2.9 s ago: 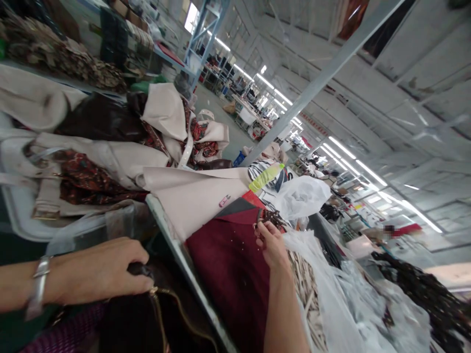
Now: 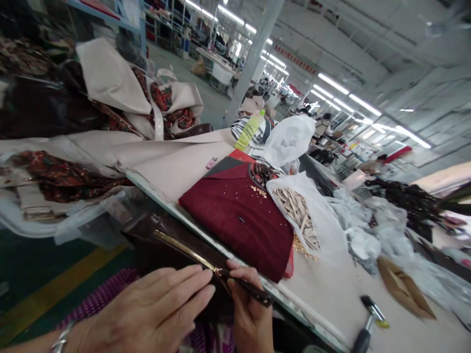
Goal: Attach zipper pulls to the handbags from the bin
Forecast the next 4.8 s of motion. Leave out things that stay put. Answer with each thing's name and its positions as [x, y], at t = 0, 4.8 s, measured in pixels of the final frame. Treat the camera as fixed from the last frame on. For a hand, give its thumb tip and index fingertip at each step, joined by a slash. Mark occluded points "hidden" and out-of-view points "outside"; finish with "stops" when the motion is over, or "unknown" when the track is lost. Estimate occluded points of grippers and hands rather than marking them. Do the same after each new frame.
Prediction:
dark brown leather handbag: [188, 270] [173, 303]
right hand: [234, 280]/[230, 276] [285, 246]/[290, 249]

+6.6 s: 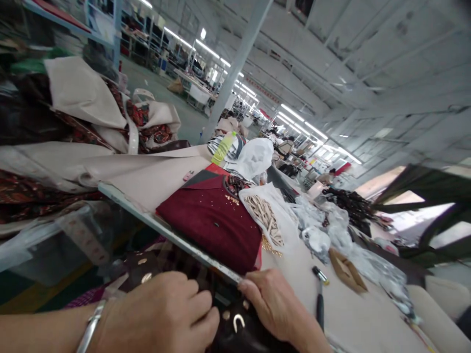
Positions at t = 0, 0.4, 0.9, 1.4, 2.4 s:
dark brown leather handbag: [206, 309] [246, 339] hidden hidden outside
right hand: [235, 280]/[245, 307] [261, 311]/[268, 332] [244, 210]/[244, 211] [236, 205]/[239, 209] [220, 329]/[219, 334]

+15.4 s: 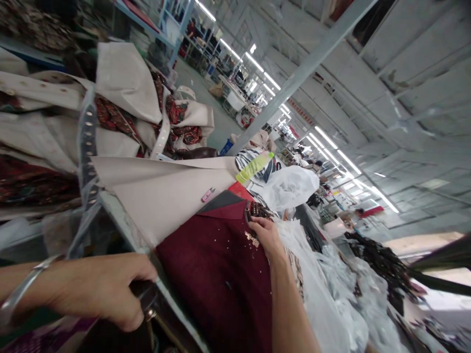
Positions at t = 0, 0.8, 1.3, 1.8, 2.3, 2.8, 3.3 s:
dark brown leather handbag: [136, 329] outside outside outside outside outside outside
small brown zipper pull: [249, 216] [150, 331] outside outside outside outside hidden
left hand: [130, 312]/[132, 309] [151, 325]/[120, 331] [141, 342]/[121, 335] [124, 339]/[115, 337] [135, 337]/[117, 337] [125, 328]/[112, 327] [183, 314]/[179, 290]
right hand: [247, 219]/[247, 222] [151, 340]/outside outside outside outside outside outside

